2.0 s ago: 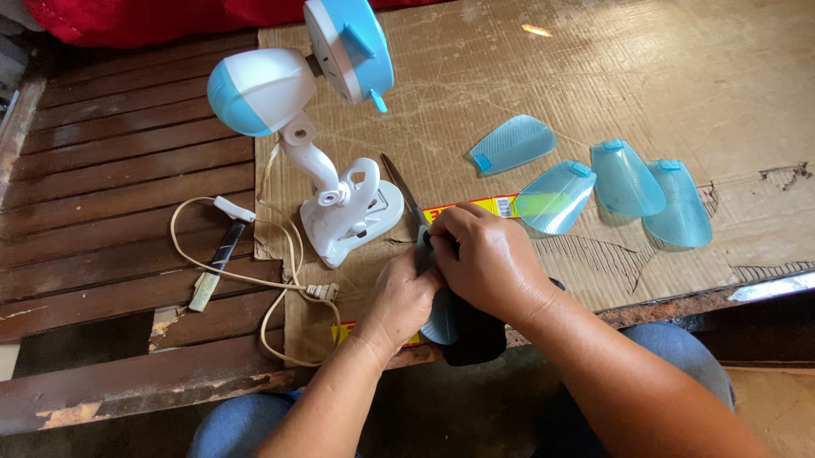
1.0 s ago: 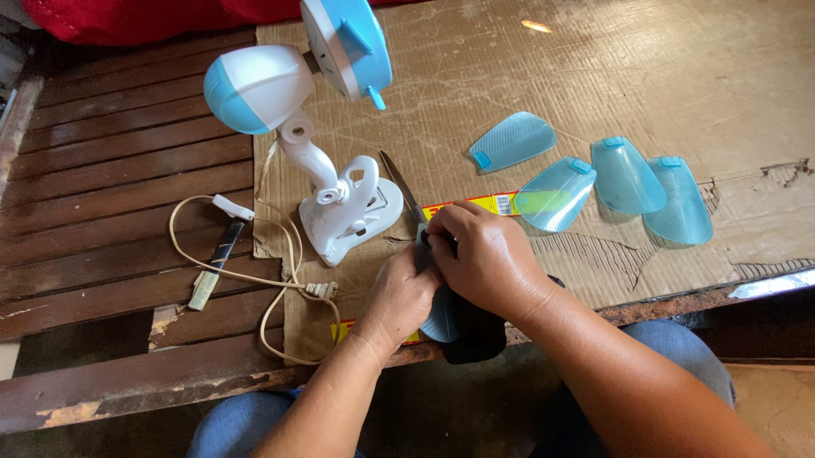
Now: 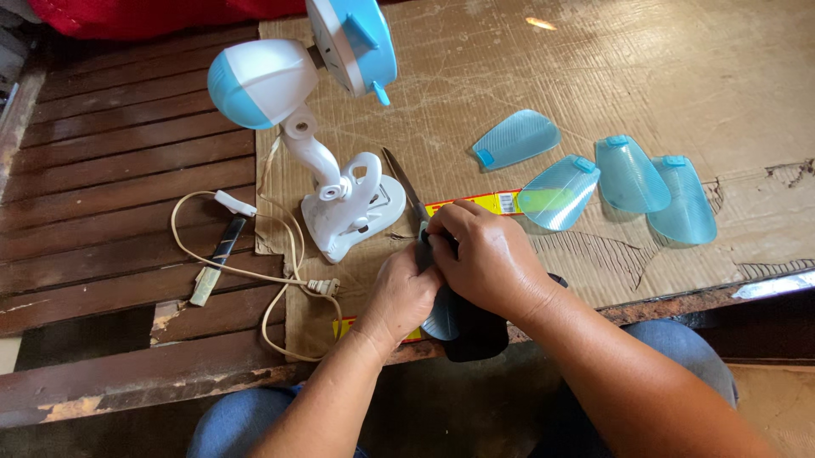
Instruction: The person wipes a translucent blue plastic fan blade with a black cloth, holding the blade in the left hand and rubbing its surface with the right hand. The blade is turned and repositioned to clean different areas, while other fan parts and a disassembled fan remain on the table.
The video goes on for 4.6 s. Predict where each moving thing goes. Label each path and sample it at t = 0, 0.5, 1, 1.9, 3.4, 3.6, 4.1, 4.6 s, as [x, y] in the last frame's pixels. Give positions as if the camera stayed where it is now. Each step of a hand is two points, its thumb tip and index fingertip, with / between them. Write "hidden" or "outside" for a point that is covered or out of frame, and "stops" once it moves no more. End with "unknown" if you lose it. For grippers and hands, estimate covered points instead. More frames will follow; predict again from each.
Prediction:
right hand: [432, 240]/[439, 232] [433, 239]/[440, 231] [432, 240]/[437, 231] [431, 240]/[438, 231] [437, 232]/[444, 225] [439, 230]/[446, 222] [445, 223]/[450, 217] [447, 221]/[451, 214]

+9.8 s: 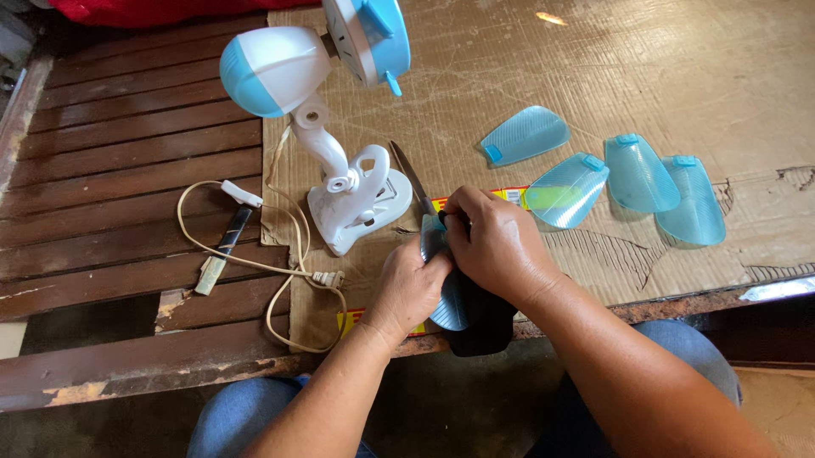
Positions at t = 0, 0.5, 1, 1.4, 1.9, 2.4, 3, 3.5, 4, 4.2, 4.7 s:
translucent blue fan blade: [443, 276] [444, 277] [446, 277] [444, 274] [444, 273] [441, 269] [433, 264] stops
left hand: [450, 248]/[451, 243] [449, 251]/[452, 247] [450, 248]/[452, 246] [449, 250]/[452, 242] [451, 249]/[454, 241] [443, 248]/[455, 236] [396, 215]/[443, 203] [385, 214]/[440, 199] [393, 216]/[442, 200] [395, 216]/[441, 198] [401, 216]/[444, 199]
right hand: [450, 218]/[457, 211] [449, 220]/[454, 213] [446, 224]/[452, 215] [449, 220]/[456, 212] [453, 216]/[458, 205] [444, 226]/[451, 216] [433, 239]/[433, 224] [435, 232]/[437, 221] [430, 248]/[433, 235] [434, 240]/[436, 228] [436, 234]/[436, 224]

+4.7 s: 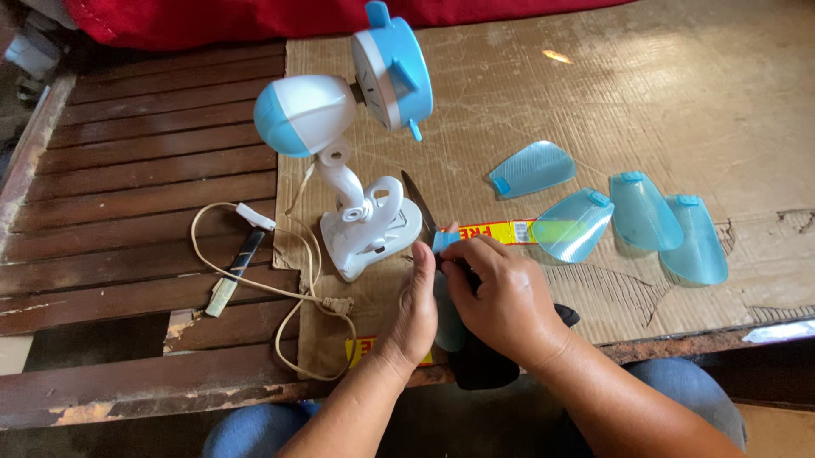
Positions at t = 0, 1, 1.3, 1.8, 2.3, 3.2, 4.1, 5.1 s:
translucent blue fan blade: [444, 295] [451, 293] [450, 294] [452, 292] [451, 294] [446, 292] [446, 287] [431, 280]
left hand: [415, 248]/[456, 229] [425, 250]/[460, 228] [429, 251]/[460, 229] [432, 256]/[461, 227] [427, 254]/[457, 229] [414, 255]/[452, 225] [397, 254]/[450, 217] [376, 253]/[435, 215]
right hand: [449, 267]/[449, 257] [456, 260]/[460, 246] [449, 271]/[457, 258] [453, 271]/[457, 256] [449, 274]/[447, 259] [448, 272]/[442, 257] [455, 261]/[453, 248] [437, 287]/[435, 274]

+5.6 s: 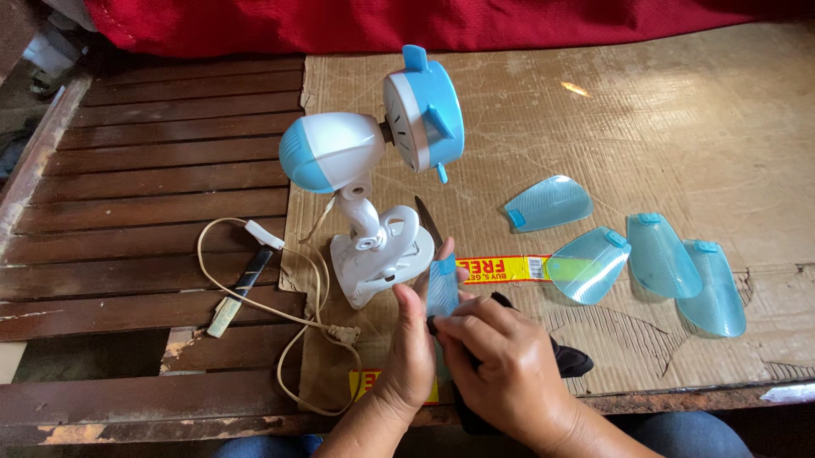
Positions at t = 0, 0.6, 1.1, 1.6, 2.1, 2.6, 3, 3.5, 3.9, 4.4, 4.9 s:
translucent blue fan blade: [441, 312] [440, 313] [439, 319] [437, 318] [431, 307] [424, 302] [424, 308] [419, 302] [413, 296] [411, 297] [405, 293]
black cloth: [565, 361] [568, 362] [486, 409] [484, 406] [550, 350] [540, 345] [482, 407] [548, 348] [541, 343] [557, 352] [555, 351]
left hand: [387, 287]/[447, 246] [384, 288]/[448, 245] [380, 285]/[447, 243] [386, 277]/[444, 241] [400, 271]/[437, 247] [392, 263]/[427, 239] [392, 266]/[435, 241] [382, 260]/[424, 234] [371, 258]/[416, 232] [368, 256]/[416, 229] [358, 251]/[409, 226]
right hand: [446, 336]/[443, 325] [448, 336]/[445, 324] [455, 325]/[452, 311] [455, 320]/[454, 307] [437, 351]/[434, 338] [430, 362]/[424, 349] [450, 327]/[447, 316] [441, 344]/[435, 335] [436, 350]/[433, 341] [446, 334]/[443, 325] [442, 341]/[439, 330]

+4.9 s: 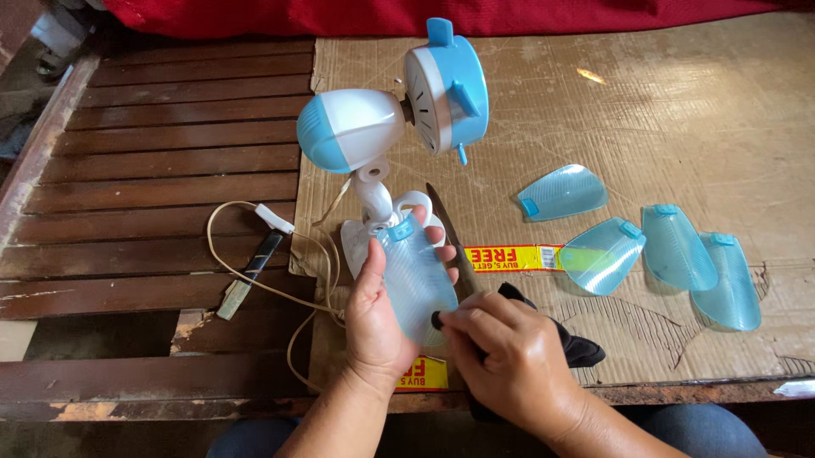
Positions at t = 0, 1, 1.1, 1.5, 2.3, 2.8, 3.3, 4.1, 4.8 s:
translucent blue fan blade: [415, 282] [423, 283] [431, 289] [441, 298] [435, 293] [427, 287] [426, 285] [441, 294] [440, 295]
black cloth: [568, 343] [548, 333] [555, 337] [498, 392] [564, 339] [558, 336] [558, 335] [497, 396] [498, 392]
left hand: [368, 239]/[420, 214] [378, 240]/[429, 217] [391, 242]/[438, 220] [405, 248]/[450, 226] [396, 236]/[448, 221] [386, 231]/[437, 213] [384, 231]/[435, 212] [404, 238]/[456, 226] [402, 237]/[454, 225]
right hand: [452, 331]/[449, 320] [437, 357]/[432, 342] [444, 345]/[441, 334] [469, 312]/[466, 301] [448, 340]/[448, 326] [450, 346]/[447, 333] [449, 345]/[449, 335] [462, 328]/[462, 319] [472, 315]/[474, 308]

